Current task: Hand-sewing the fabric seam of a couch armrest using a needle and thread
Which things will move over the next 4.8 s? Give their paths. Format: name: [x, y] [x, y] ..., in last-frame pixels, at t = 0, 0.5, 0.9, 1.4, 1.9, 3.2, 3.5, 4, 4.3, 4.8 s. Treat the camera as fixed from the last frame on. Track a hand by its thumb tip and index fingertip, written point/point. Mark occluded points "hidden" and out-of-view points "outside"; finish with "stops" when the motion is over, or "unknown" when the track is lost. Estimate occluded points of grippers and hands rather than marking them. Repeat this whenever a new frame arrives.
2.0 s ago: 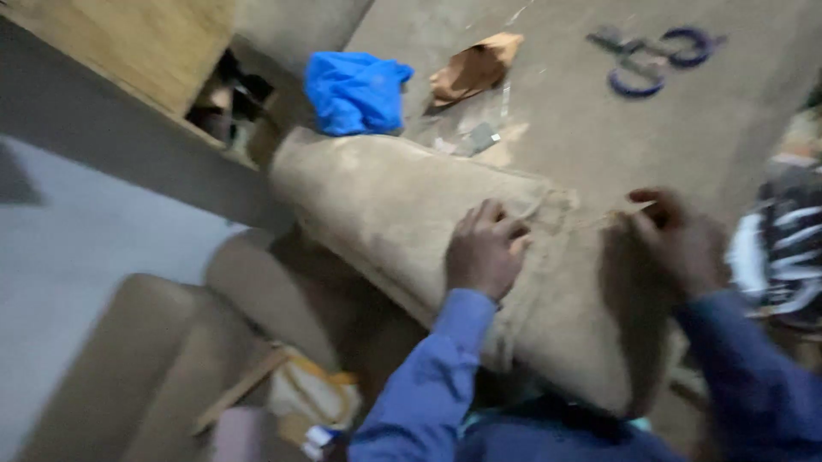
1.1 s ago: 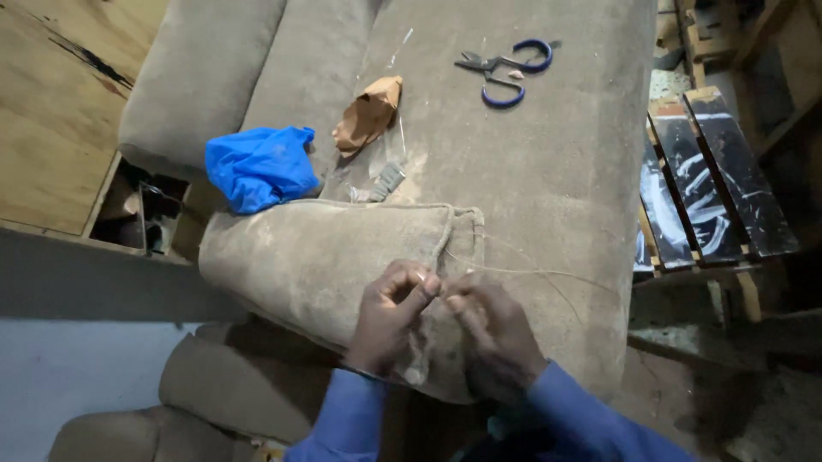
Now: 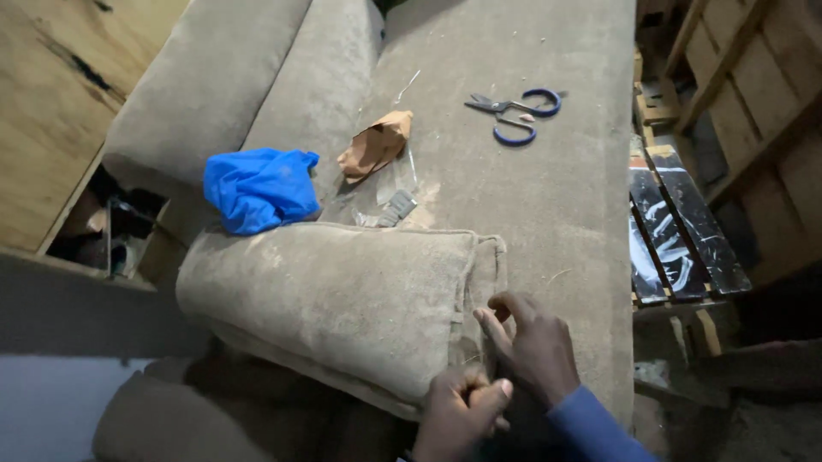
sewing needle with tan thread: [488, 331] [487, 330] [476, 330] [486, 333] [475, 310] [493, 312] [500, 306] [488, 314] [490, 316] [497, 324]
right hand: [480, 314]/[491, 310] [478, 327]/[479, 324] [513, 409]/[483, 365] [499, 320]/[505, 312] [489, 318]/[491, 317] [492, 362]/[485, 346] [486, 368]/[488, 354] [501, 366]/[490, 349] [502, 371]/[490, 356] [496, 368]/[483, 355]

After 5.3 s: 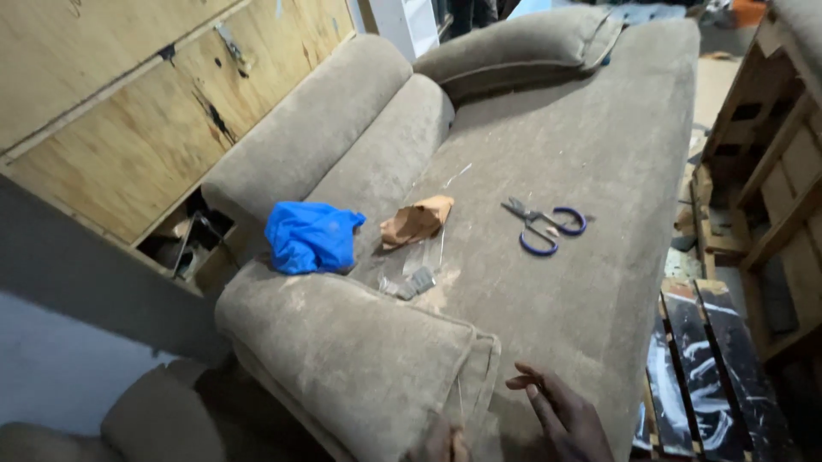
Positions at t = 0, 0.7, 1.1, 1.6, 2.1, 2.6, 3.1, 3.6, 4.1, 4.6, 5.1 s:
sewing needle with tan thread: [461, 404] [493, 361] [502, 352] [488, 356] [483, 360] [481, 359] [483, 358] [478, 357] [481, 353] [485, 346] [483, 343]
left hand: [457, 428]/[454, 418] [452, 415]/[432, 384] [453, 372]/[440, 365] [445, 364]/[444, 357] stops
right hand: [529, 388]/[519, 366] [490, 371]/[493, 364] [492, 353]/[498, 349] [484, 358]/[496, 357] [484, 359]/[499, 359] [477, 359]/[489, 356] [485, 358]/[497, 359] [477, 360]/[485, 354] [472, 359]/[475, 351] [475, 351]/[480, 342] [472, 350]/[478, 341]

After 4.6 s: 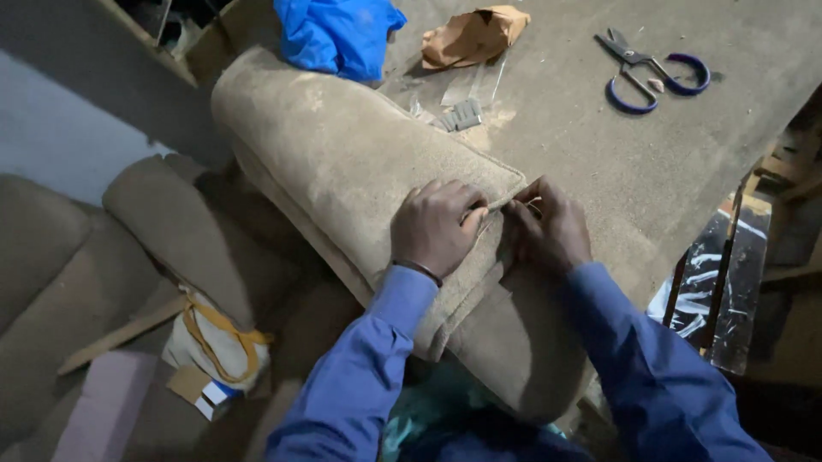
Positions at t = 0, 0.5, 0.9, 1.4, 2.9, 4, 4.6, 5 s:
sewing needle with tan thread: [520, 204] [518, 200] [509, 208] [530, 220] [572, 241] [467, 262] [509, 272] [615, 226]
left hand: [481, 212]/[480, 200] [483, 215]/[484, 202] [484, 215]/[481, 205] [464, 242]/[472, 228] [489, 253]/[485, 242] [449, 261]/[448, 281] [456, 274]/[503, 272] [521, 309]/[496, 296]
right hand: [507, 207]/[514, 199] [505, 205]/[513, 197] [499, 215]/[502, 206] [531, 234]/[543, 218] [588, 245]/[590, 233] [449, 314]/[460, 282] [519, 302]/[504, 301] [636, 221]/[619, 230]

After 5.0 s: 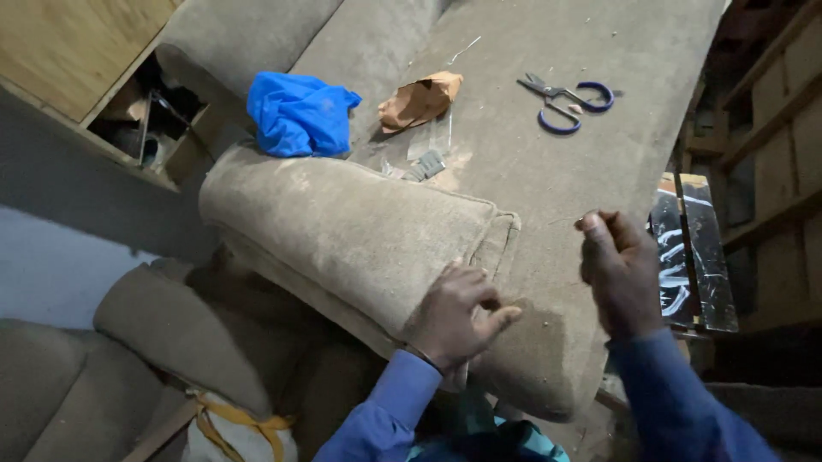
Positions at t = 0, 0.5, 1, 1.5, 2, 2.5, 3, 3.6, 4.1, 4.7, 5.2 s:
sewing needle with tan thread: [574, 225] [499, 253] [493, 246] [470, 278] [447, 311] [479, 299] [500, 346] [546, 451] outside [597, 417] [620, 454]
left hand: [521, 311]/[497, 307] [448, 247]/[445, 271] [477, 254]/[461, 284] [476, 278]/[452, 305] [434, 312]/[417, 341] [530, 368]/[502, 384] [495, 364]/[490, 366] [559, 418]/[522, 420] [548, 402]/[524, 360] outside [574, 428]/[553, 387]
right hand: [588, 217]/[578, 227] [568, 243]/[552, 221] [504, 239]/[497, 245] [576, 210]/[569, 230] [472, 302]/[451, 297] [480, 310]/[488, 309] [503, 336]/[498, 330] outside/[554, 457] outside [552, 372]/[556, 380] outside

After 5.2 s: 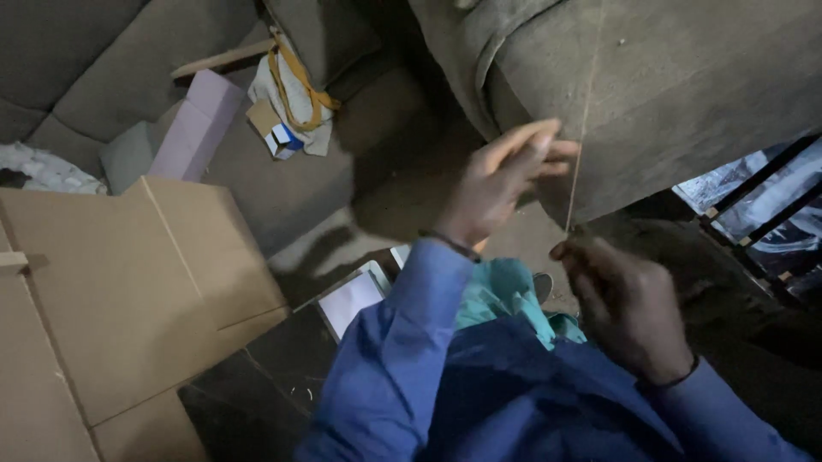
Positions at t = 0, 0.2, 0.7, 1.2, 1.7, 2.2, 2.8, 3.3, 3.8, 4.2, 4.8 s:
sewing needle with tan thread: [570, 212] [564, 119] [551, 238] [554, 245] [606, 154] [583, 60] [608, 146] [595, 87] outside outside outside
left hand: [545, 139]/[561, 124] [576, 125]/[590, 123] [507, 138]/[524, 130] [478, 148]/[493, 137] [615, 237]/[610, 253] [574, 73]/[595, 73] [589, 191]/[597, 211] [608, 96]/[613, 47] [602, 75]/[605, 71] outside outside
right hand: [579, 273]/[555, 258] [569, 288]/[545, 276] [625, 278]/[616, 272] [661, 292]/[642, 295] [593, 136]/[587, 164] [566, 274]/[570, 245] [622, 101]/[602, 113] [545, 250]/[542, 228] outside outside outside

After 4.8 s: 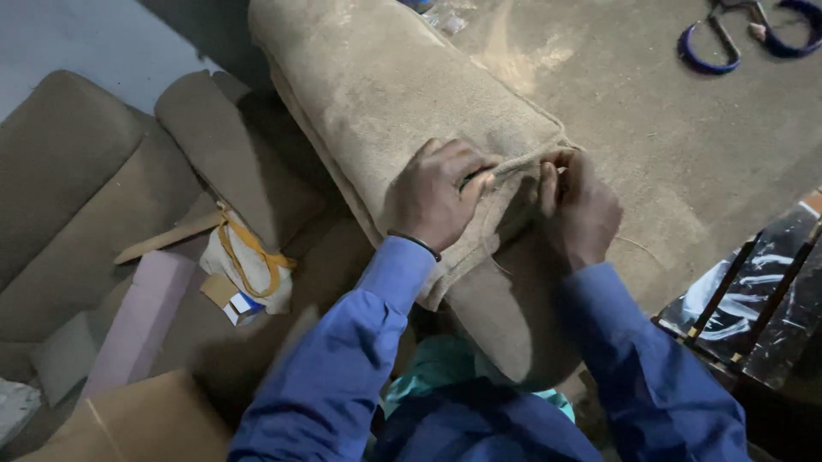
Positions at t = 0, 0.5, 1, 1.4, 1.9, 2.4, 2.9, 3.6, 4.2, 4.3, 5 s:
sewing needle with tan thread: [555, 167] [551, 167] [551, 169] [544, 169] [524, 177] [526, 173] [530, 177] [529, 164] [533, 160] [533, 161] [506, 181]
left hand: [492, 177]/[495, 163] [485, 177]/[493, 164] [482, 179]/[493, 164] [484, 177]/[493, 163] [485, 178]/[493, 164] [481, 186]/[490, 181] [478, 201]/[488, 185] [491, 204]/[485, 191] [491, 201]/[488, 192] [493, 202]/[490, 192] [498, 195]/[487, 193]
right hand: [549, 167]/[553, 166] [550, 168]/[548, 165] [547, 169]/[550, 165] [542, 168]/[555, 165] [531, 177]/[541, 172] [526, 178]/[534, 172] [537, 183]/[537, 177] [546, 159]/[550, 158] [547, 159]/[547, 157] [547, 156]/[552, 152] [520, 176]/[526, 170]

